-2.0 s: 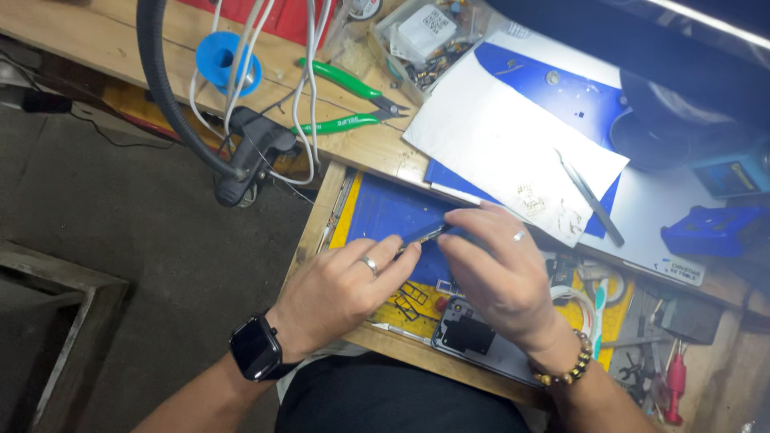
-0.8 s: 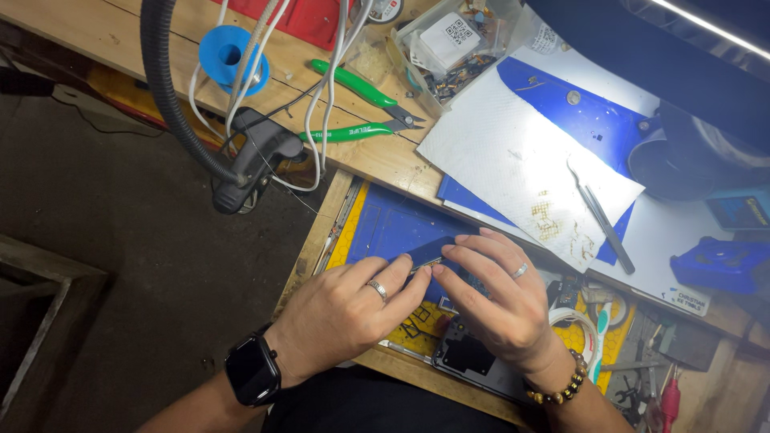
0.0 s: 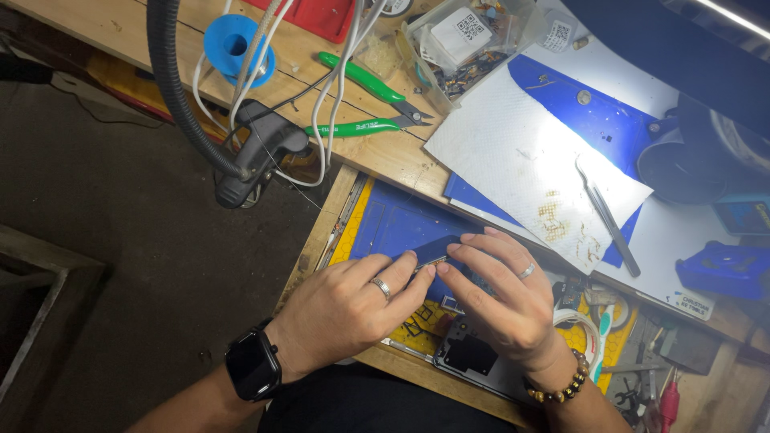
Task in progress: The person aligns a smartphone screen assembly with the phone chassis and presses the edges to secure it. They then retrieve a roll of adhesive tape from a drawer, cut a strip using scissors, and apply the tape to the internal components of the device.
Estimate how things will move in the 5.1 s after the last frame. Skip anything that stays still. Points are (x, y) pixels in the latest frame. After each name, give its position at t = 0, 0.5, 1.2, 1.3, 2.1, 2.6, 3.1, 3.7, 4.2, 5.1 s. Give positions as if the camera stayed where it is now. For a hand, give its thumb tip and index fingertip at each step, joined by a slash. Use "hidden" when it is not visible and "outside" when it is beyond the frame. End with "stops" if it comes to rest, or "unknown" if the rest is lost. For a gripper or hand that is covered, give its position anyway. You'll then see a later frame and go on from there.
black smartphone screen assembly: (423, 257) (423, 258) (423, 259) (423, 260) (420, 261) (419, 261) (424, 261) (423, 261) (421, 264) (403, 270)
left hand: (407, 291)/(423, 267) (406, 293)/(422, 269) (405, 293)/(424, 267) (405, 293)/(424, 267) (405, 290)/(423, 267) (401, 289)/(420, 266) (399, 291)/(423, 268) (395, 295)/(426, 267) (397, 296)/(424, 266) (396, 291)/(394, 258)
right hand: (451, 285)/(443, 261) (451, 284)/(443, 262) (450, 281)/(443, 262) (449, 280)/(442, 262) (442, 277)/(440, 264) (449, 278)/(440, 264) (453, 264)/(456, 246) (452, 268)/(451, 250) (449, 271)/(449, 261) (438, 269)/(436, 257)

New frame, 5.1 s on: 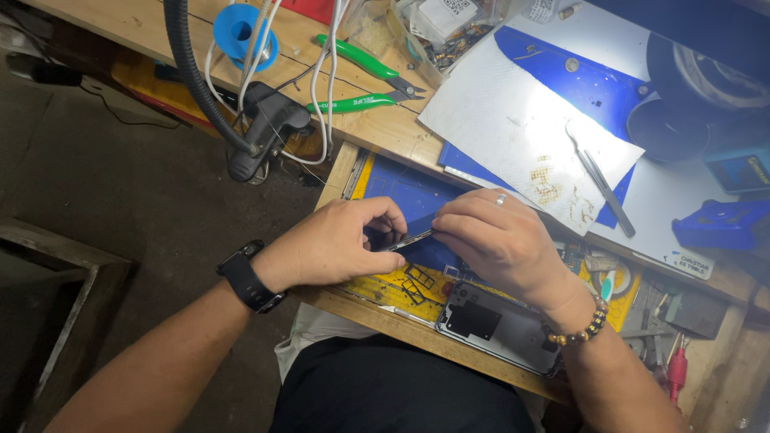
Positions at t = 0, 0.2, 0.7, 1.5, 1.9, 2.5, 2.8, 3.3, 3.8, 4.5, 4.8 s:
black smartphone screen assembly: (407, 241) (402, 241) (403, 245) (422, 242) (441, 240) (434, 247) (433, 244) (413, 244) (416, 260) (433, 277) (433, 281)
blue phone back housing with grey interior: (499, 327) (499, 327) (499, 327) (499, 327) (499, 327) (499, 327) (499, 327) (495, 307) (512, 300) (471, 284) (488, 280)
left hand: (401, 261)/(399, 232) (395, 257)/(397, 228) (396, 260)/(395, 229) (424, 251)/(421, 236) (447, 259)/(433, 226) (451, 265)/(427, 212) (441, 260)/(432, 215) (421, 246)/(422, 218) (420, 260)/(428, 238) (430, 274)/(441, 247) (429, 276)/(446, 249)
right hand: (440, 238)/(438, 225) (438, 240)/(437, 223) (439, 246)/(436, 231) (480, 233)/(493, 204) (465, 245)/(457, 239) (462, 246)/(460, 238) (459, 247)/(455, 237) (513, 303)/(520, 281) (540, 310)/(537, 296) (484, 340)/(478, 284) (530, 312)/(484, 276)

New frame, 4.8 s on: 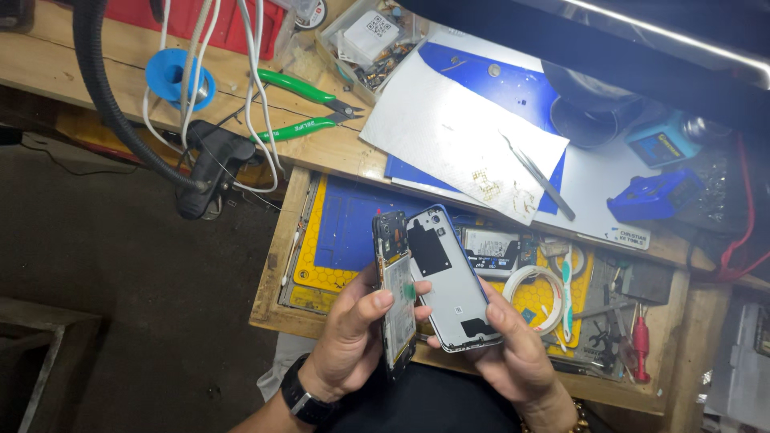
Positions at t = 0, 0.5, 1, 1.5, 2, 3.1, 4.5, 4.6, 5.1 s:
black smartphone screen assembly: (396, 292) (392, 290) (400, 291) (406, 291) (407, 288) (406, 285) (406, 284) (402, 280) (394, 269)
blue phone back housing with grey interior: (451, 279) (446, 281) (415, 288) (410, 292) (404, 292) (408, 288) (406, 288) (403, 285) (401, 272)
left hand: (387, 290)/(407, 256) (392, 292)/(404, 253) (404, 299)/(403, 256) (405, 298)/(408, 255) (407, 299)/(408, 254) (405, 297)/(410, 254) (413, 297)/(395, 249) (416, 296)/(392, 248) (423, 296)/(387, 244)
right hand: (496, 303)/(451, 273) (479, 317)/(460, 273) (423, 350)/(430, 291) (412, 356)/(421, 293) (405, 368)/(422, 295) (415, 356)/(425, 286) (421, 336)/(426, 297) (423, 327)/(426, 298) (427, 309)/(427, 288)

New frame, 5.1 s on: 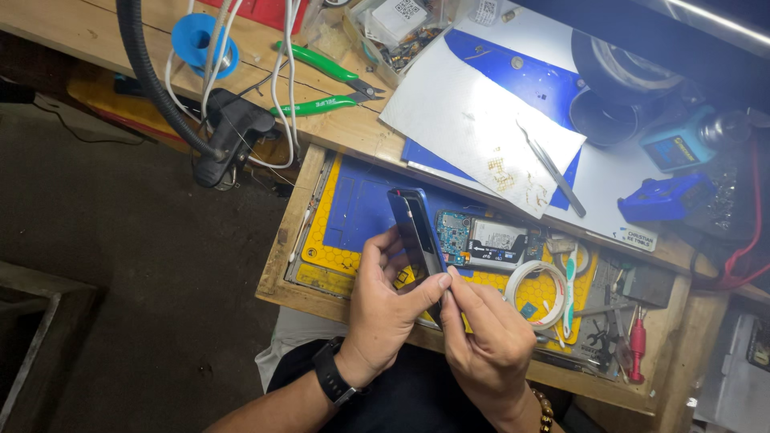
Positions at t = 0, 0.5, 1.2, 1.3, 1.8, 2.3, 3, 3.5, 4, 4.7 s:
black smartphone screen assembly: (416, 250) (422, 255) (422, 256) (423, 257) (422, 257) (423, 256) (424, 258) (431, 269) (429, 256) (413, 257)
blue phone back housing with grey interior: (433, 249) (440, 253) (442, 253) (442, 253) (442, 254) (445, 253) (453, 240) (457, 226) (456, 216) (434, 258)
left hand: (445, 279)/(409, 227) (449, 282)/(413, 228) (451, 283)/(416, 226) (450, 283)/(415, 227) (450, 285)/(417, 228) (449, 285)/(418, 228) (454, 288)/(410, 225) (454, 305)/(413, 232) (451, 298)/(413, 226) (436, 279)/(400, 225)
right hand: (447, 292)/(451, 271) (448, 303)/(472, 259) (447, 309)/(456, 260) (446, 309)/(456, 260) (446, 309)/(455, 260) (446, 316)/(459, 260) (453, 252)/(462, 243) (478, 246)/(480, 234) (478, 233)/(472, 225) (445, 274)/(446, 254)

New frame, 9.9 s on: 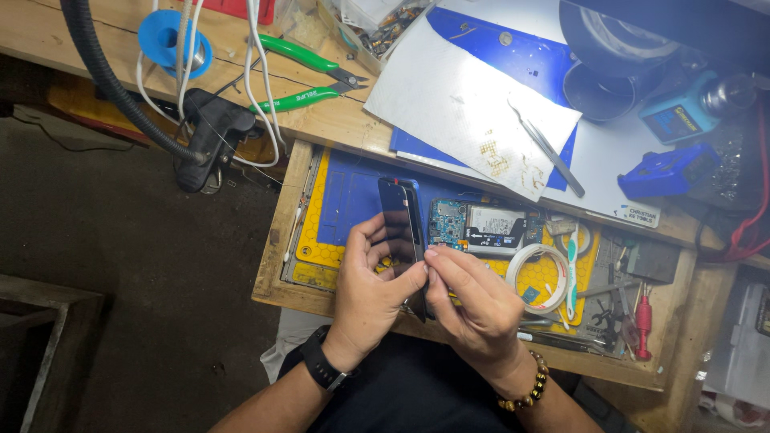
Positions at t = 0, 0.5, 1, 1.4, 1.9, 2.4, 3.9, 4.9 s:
right hand: (434, 268)/(434, 252) (433, 271)/(436, 252) (425, 279)/(430, 264) (427, 277)/(429, 263) (421, 254)/(428, 241) (422, 250)/(425, 237) (422, 253)/(427, 237) (423, 254)/(438, 217)

